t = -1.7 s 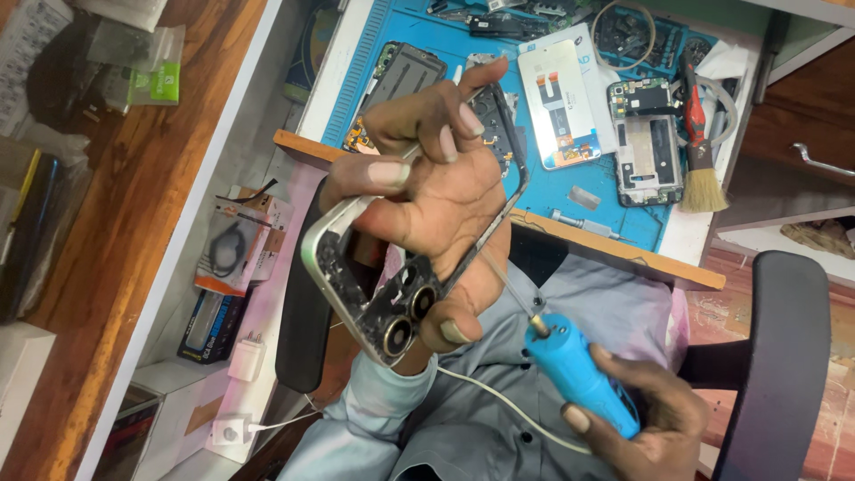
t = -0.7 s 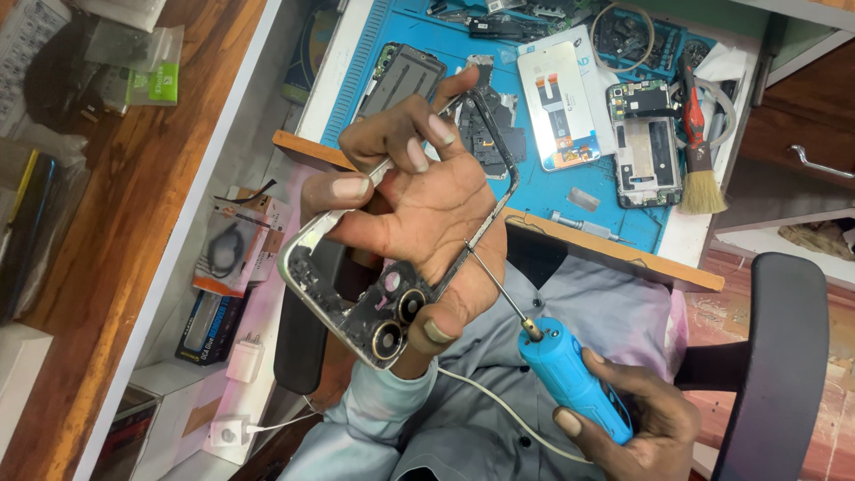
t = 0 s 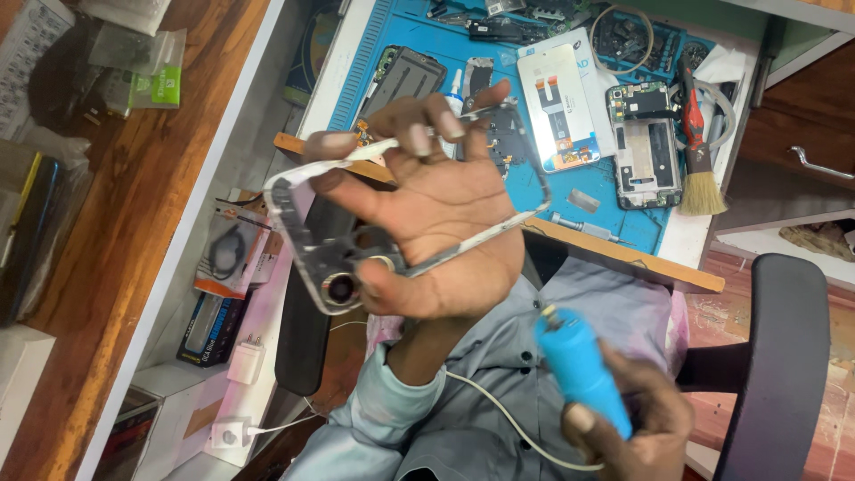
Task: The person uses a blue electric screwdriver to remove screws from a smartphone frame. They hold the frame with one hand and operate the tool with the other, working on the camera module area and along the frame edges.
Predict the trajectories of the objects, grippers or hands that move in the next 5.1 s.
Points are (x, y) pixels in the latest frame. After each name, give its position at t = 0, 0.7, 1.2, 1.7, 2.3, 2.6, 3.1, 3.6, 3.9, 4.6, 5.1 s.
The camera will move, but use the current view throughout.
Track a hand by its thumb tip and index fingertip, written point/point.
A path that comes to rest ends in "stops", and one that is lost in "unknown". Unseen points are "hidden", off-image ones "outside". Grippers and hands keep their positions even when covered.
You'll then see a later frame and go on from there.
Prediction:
smartphone frame with camera lenses: (407, 211) (501, 125) (469, 119) (463, 120) (447, 121) (471, 122) (463, 121) (442, 120) (428, 115) (385, 180) (414, 277)
blue electric screwdriver: (581, 367) (592, 373) (587, 366) (580, 370) (584, 363) (581, 367) (584, 365) (584, 366) (582, 365) (591, 346) (595, 338)
left hand: (360, 290)/(362, 175) (395, 71)/(519, 43) (381, 90)/(505, 56) (378, 97)/(504, 70) (369, 99)/(498, 81) (385, 98)/(509, 86) (378, 101)/(506, 92) (363, 109)/(494, 94) (355, 112)/(483, 97) (466, 208)/(381, 107) (554, 196)/(476, 159)
right hand: (586, 404)/(604, 352) (585, 410)/(614, 365) (576, 404)/(601, 353) (572, 406)/(597, 353) (576, 399)/(600, 349) (574, 403)/(595, 352) (576, 399)/(599, 348) (577, 400)/(602, 348) (575, 401)/(593, 351) (585, 382)/(615, 326) (582, 369)/(626, 315)

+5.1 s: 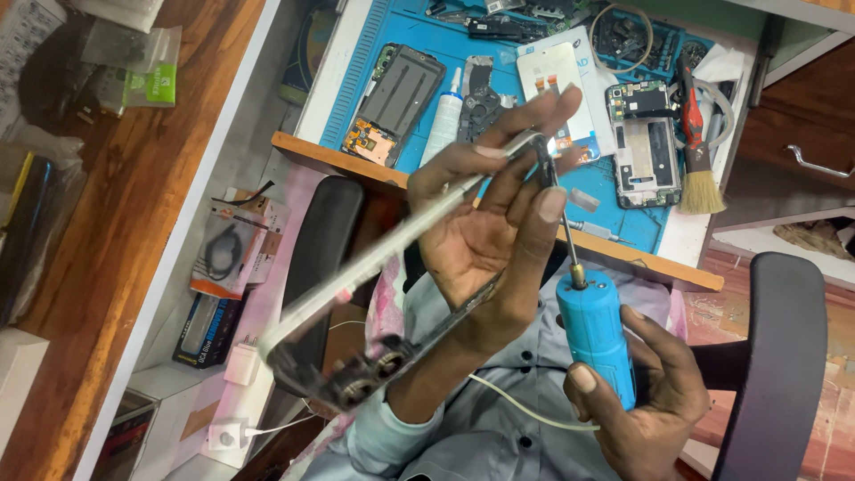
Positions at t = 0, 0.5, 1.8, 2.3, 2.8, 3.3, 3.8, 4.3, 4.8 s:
smartphone frame with camera lenses: (414, 274) (411, 266) (384, 190) (381, 201) (444, 264) (467, 294) (465, 313) (471, 311) (463, 309)
blue electric screwdriver: (594, 337) (594, 325) (557, 280) (572, 269) (615, 239) (615, 236) (609, 250) (613, 250) (607, 247)
white charging cable: (484, 382) (495, 379) (483, 366) (488, 359) (548, 353) (435, 349) (453, 349) stops
left hand: (557, 192)/(479, 154) (549, 197)/(483, 165) (500, 133)/(437, 108) (479, 127)/(411, 106) (603, 186)/(487, 157) (584, 172)/(498, 175) (578, 186)/(497, 184) stops
right hand: (581, 368)/(626, 313) (579, 355)/(618, 306) (607, 316)/(570, 247) (631, 288)/(582, 227) (710, 279)/(614, 221) (687, 276)/(633, 213) (634, 289)/(628, 228) (634, 284)/(632, 226) (625, 283)/(629, 227)

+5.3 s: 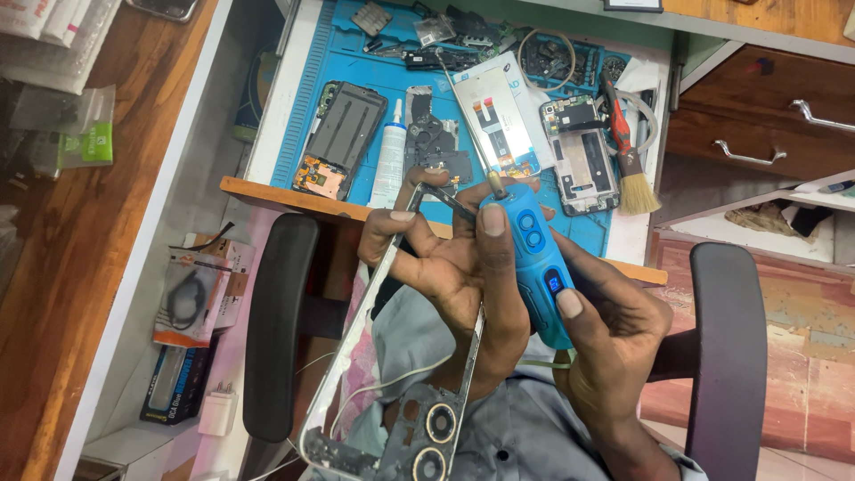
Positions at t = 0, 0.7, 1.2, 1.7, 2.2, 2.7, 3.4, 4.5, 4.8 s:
smartphone frame with camera lenses: (401, 337) (348, 289) (333, 246) (306, 272) (298, 279) (298, 280) (287, 282) (297, 304) (301, 303)
blue electric screwdriver: (534, 263) (543, 264) (549, 268) (555, 293) (540, 296) (538, 297) (533, 300) (541, 305) (533, 309)
white charging cable: (401, 377) (405, 380) (473, 364) (456, 377) stops
left hand: (497, 211)/(424, 217) (474, 201)/(398, 162) (422, 178)/(377, 149) (433, 175)/(346, 164) (423, 168)/(346, 158) (409, 172)/(339, 167) (368, 165)/(289, 145) (341, 202)/(284, 189) (382, 200)/(307, 182)
right hand: (560, 291)/(562, 237) (509, 298)/(567, 213) (529, 301)/(587, 220) (537, 326)/(573, 253) (524, 327)/(559, 264) (522, 329)/(558, 263) (521, 339)/(550, 273) (529, 341)/(557, 278) (523, 344)/(553, 283)

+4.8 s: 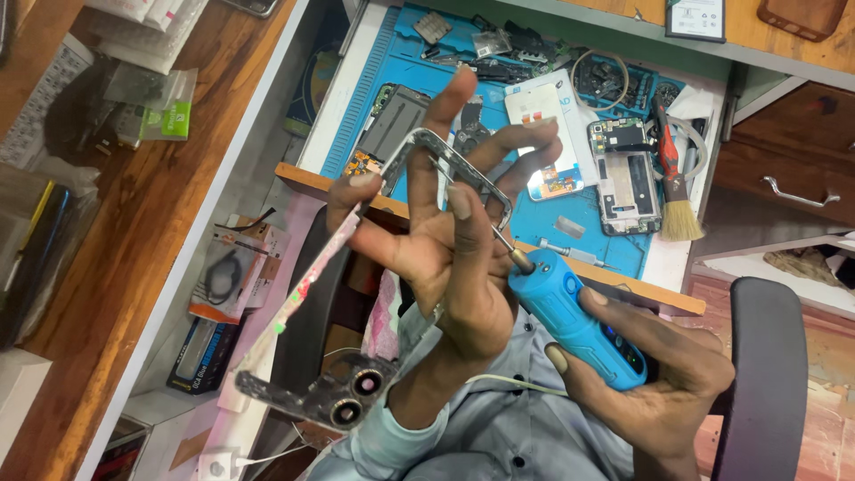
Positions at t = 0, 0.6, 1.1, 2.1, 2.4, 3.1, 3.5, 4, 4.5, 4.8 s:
smartphone frame with camera lenses: (374, 281) (383, 300) (385, 304) (385, 293) (385, 294) (340, 326) (361, 299) (489, 285) (478, 286) (474, 292)
blue electric screwdriver: (574, 318) (573, 313) (571, 313) (579, 311) (574, 311) (586, 325) (623, 325) stops
white charging cable: (488, 377) (509, 380) (509, 379) (509, 378) (508, 380) (482, 382) (479, 383) (519, 382) (512, 380) (511, 380)
left hand: (457, 194)/(392, 171) (464, 182)/(414, 163) (461, 187)/(389, 192) (462, 184)/(404, 184) (457, 189)/(396, 184) (440, 222)/(384, 165) (355, 219)/(393, 150) (492, 216)/(480, 154) (493, 187)/(533, 159) (497, 193)/(533, 176)
right hand: (561, 351)/(597, 295) (555, 346)/(593, 286) (554, 344)/(592, 283) (560, 344)/(599, 282) (558, 345)/(598, 282) (581, 361)/(615, 301) (607, 361)/(651, 299) (597, 344)/(642, 289) (601, 341)/(635, 288) (607, 343)/(640, 295)

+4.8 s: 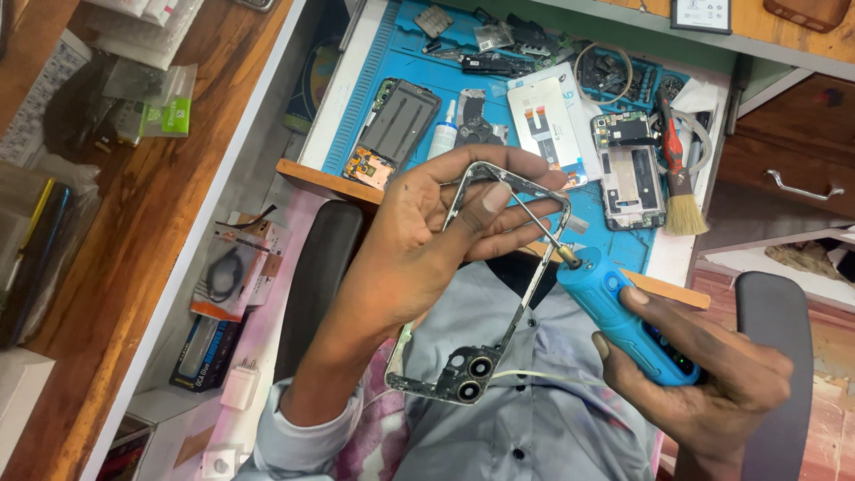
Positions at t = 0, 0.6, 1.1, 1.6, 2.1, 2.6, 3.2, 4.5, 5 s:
smartphone frame with camera lenses: (478, 283) (474, 284) (486, 281) (492, 276) (481, 280) (502, 275) (497, 280) (559, 314) (564, 322)
blue electric screwdriver: (623, 314) (619, 315) (621, 315) (625, 311) (624, 312) (626, 308) (620, 309) (623, 281) (626, 280)
white charging cable: (514, 373) (514, 374) (518, 373) (528, 373) (514, 372) (537, 368) (530, 365) (478, 373) (484, 375)
left hand: (502, 183)/(537, 166) (504, 185)/(535, 173) (509, 185)/(532, 167) (514, 183)/(533, 156) (511, 191)/(532, 162) (522, 178)/(535, 146) (556, 223)/(551, 218) (607, 258)/(606, 216) (617, 255)/(612, 207)
right hand: (610, 335)/(644, 286) (611, 326)/(638, 286) (613, 326)/(638, 284) (620, 324)/(644, 282) (616, 325)/(644, 287) (611, 320)/(643, 280) (603, 325)/(643, 280) (597, 313)/(658, 253) (593, 312)/(681, 222)

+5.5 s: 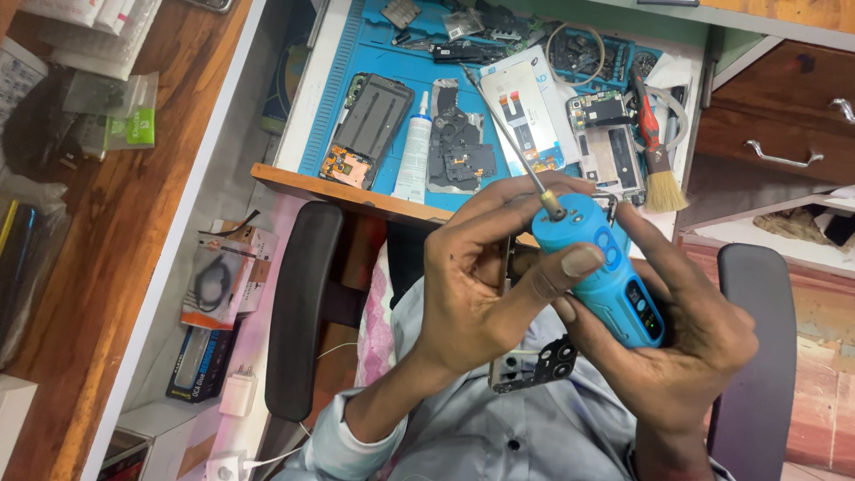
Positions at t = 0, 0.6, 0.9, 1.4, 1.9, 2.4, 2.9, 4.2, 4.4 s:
smartphone frame with camera lenses: (537, 327) (525, 255) hidden hidden hidden (538, 224) (520, 272) (517, 297) (511, 300)
blue electric screwdriver: (598, 267) (485, 213) (472, 215) (465, 231) (463, 221) (476, 208) (455, 182) (463, 208) (457, 211)
white charging cable: (514, 354) (474, 374) (472, 374) (486, 361) (484, 362) (490, 353) (487, 356) (490, 380) (490, 382)
left hand: (586, 262)/(584, 217) (420, 156)/(456, 139) (404, 152)/(447, 149) (376, 192)/(450, 190) (373, 176)/(434, 167) (413, 164)/(459, 167) (391, 140)/(444, 143) (381, 149)/(431, 154) (364, 149)/(424, 151)
right hand: (560, 293)/(635, 211) (557, 306)/(558, 274) (544, 299)/(553, 270) (549, 304)/(565, 275) (541, 291)/(566, 261) (536, 266)/(562, 259) (584, 254)/(611, 201) (569, 265)/(563, 259) (567, 270)/(563, 268)

